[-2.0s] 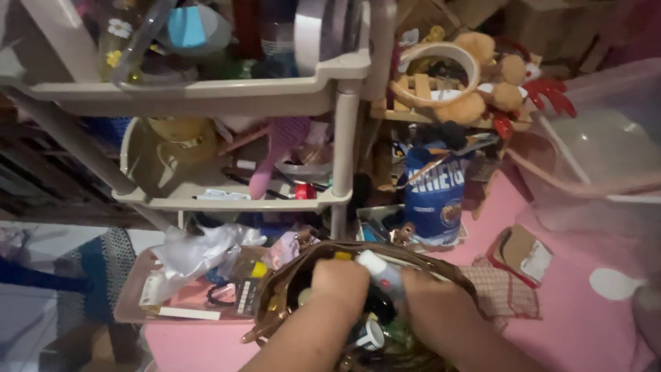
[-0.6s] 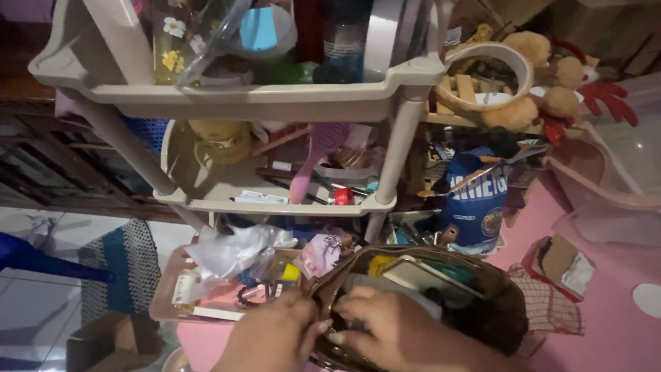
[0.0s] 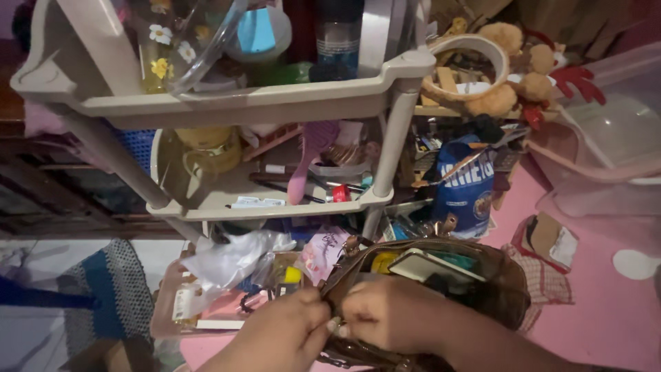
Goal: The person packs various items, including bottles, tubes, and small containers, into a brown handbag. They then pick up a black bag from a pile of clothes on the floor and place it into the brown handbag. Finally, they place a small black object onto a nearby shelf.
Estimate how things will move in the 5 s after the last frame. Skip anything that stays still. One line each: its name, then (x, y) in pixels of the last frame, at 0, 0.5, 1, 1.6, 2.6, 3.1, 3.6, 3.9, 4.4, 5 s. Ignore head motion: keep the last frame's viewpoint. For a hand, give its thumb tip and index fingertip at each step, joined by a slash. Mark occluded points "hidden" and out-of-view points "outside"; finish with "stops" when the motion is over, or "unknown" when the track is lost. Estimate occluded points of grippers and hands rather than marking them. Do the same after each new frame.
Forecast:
left hand: (325, 333)/(317, 331) (314, 345)/(308, 340) (310, 353)/(307, 343) (371, 333)/(365, 299) (360, 328)/(348, 307) (372, 329)/(352, 310) (373, 324)/(354, 316) (367, 326)/(351, 317) (368, 322)/(351, 314) (370, 318)/(349, 309)
right hand: (355, 334)/(360, 329) (372, 333)/(378, 328) (396, 328)/(403, 319) (448, 294)/(442, 290) (384, 319)/(388, 316) (385, 314)/(398, 312) (402, 302)/(420, 304) (403, 324)/(391, 312) (407, 361)/(423, 339) (444, 287)/(457, 285)

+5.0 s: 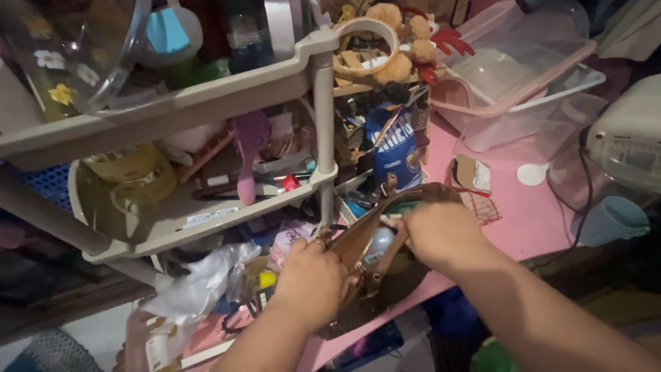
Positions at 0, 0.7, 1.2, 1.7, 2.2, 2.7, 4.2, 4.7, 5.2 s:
right hand: (402, 234)/(411, 229) (400, 311)/(371, 284) (409, 294)/(414, 283) (359, 290)/(374, 278) (355, 270)/(370, 268) (377, 275)/(377, 263) outside unknown

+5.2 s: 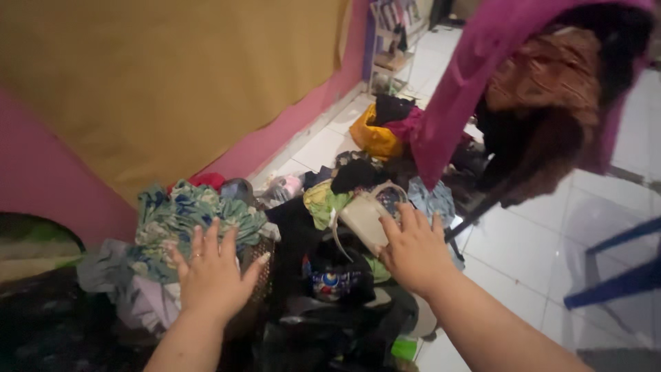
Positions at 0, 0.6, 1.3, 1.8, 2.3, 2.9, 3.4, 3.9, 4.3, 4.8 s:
left hand: (262, 261)/(232, 224) (263, 229)/(234, 199) (257, 211)/(234, 187) (255, 199)/(235, 176) (265, 175)/(249, 146) (272, 177)/(253, 150) (261, 178)/(253, 174) (269, 162)/(265, 161) (271, 157)/(268, 159) (269, 170)/(259, 167)
right hand: (381, 250)/(382, 216) (365, 212)/(357, 185) (282, 213)/(283, 189) (274, 217)/(267, 197) (261, 207)/(264, 194) (265, 206)/(270, 196) (270, 206)/(275, 198) (265, 197)/(269, 192) (263, 192)/(263, 190) (268, 209)/(276, 196)

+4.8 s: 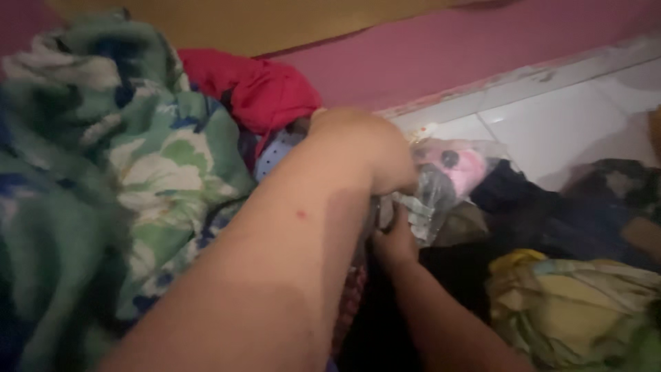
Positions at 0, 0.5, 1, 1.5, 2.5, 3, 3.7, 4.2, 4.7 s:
gray patterned handbag with dark straps: (387, 212) (401, 238) outside hidden hidden hidden hidden hidden hidden
left hand: (413, 191)/(391, 165) (340, 249)/(321, 220) outside unknown
right hand: (370, 222)/(396, 203) (451, 320)/(488, 282) outside unknown

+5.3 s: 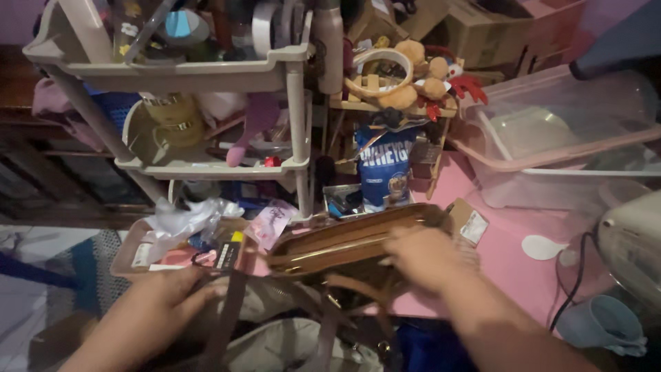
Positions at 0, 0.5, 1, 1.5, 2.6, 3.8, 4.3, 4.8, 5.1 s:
brown leather handbag: (356, 256) (433, 240) (442, 242) stops
gray patterned handbag with dark straps: (289, 336) (304, 298) (287, 282) (276, 266) (286, 272) (276, 274) (278, 272) (277, 274) (299, 280)
left hand: (220, 293)/(207, 286) (252, 248)/(236, 257) (232, 228)/(238, 206) (266, 200)/(272, 217) (260, 223)/(260, 253) (239, 217)/(232, 222) (238, 216)/(230, 221) (238, 215)/(232, 221) (236, 209)/(244, 178)
right hand: (396, 262)/(393, 253) (427, 226)/(429, 212) (301, 284)/(295, 256) (290, 265)/(293, 267) (268, 209)/(276, 201) (314, 282)/(312, 271) (306, 283)/(285, 268) (280, 293)/(282, 270) (293, 287)/(287, 269)

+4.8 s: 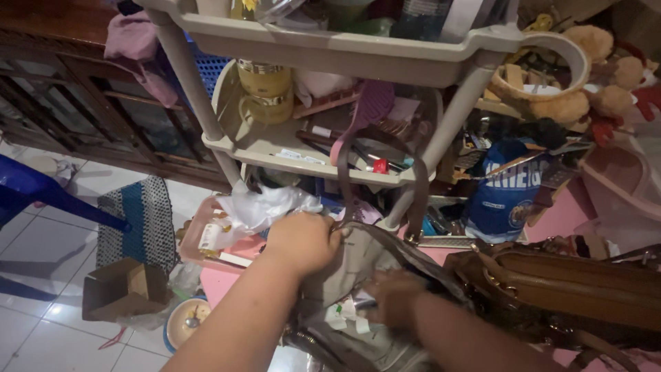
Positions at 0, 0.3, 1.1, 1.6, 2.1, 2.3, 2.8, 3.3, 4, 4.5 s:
gray patterned handbag with dark straps: (372, 305) (382, 304) (386, 311) (383, 307) (377, 310) (377, 311) (388, 308) (387, 309) (388, 307) (385, 301)
dark bottle with purple cap: hidden hidden hidden hidden (401, 291) (400, 291) (354, 326) (354, 326) (349, 311) (355, 321)
left hand: (342, 231)/(329, 233) (339, 223)/(354, 185) (355, 239)/(403, 229) (357, 244)/(402, 233) (355, 245)/(404, 230) (357, 244)/(405, 228) (358, 245)/(403, 227) (357, 245)/(405, 228) (358, 244)/(402, 222) (355, 241)/(402, 223)
right hand: (365, 320)/(365, 289) (377, 313)/(368, 286) (380, 338)/(357, 304) (426, 322)/(424, 307) (409, 307)/(402, 284) (390, 313)/(378, 288) (388, 330)/(381, 310) (404, 331)/(408, 316) (386, 295)/(376, 294) (402, 322)/(401, 317)

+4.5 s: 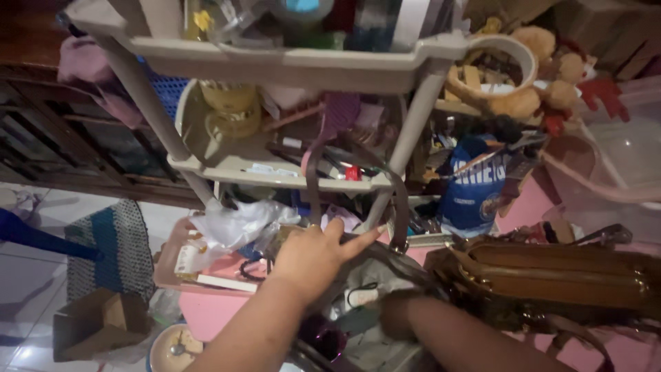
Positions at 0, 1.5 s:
gray patterned handbag with dark straps: (367, 310) (322, 265)
left hand: (333, 254)/(377, 231) (288, 281)/(293, 262)
right hand: (388, 327)/(387, 322) (253, 211)/(262, 206)

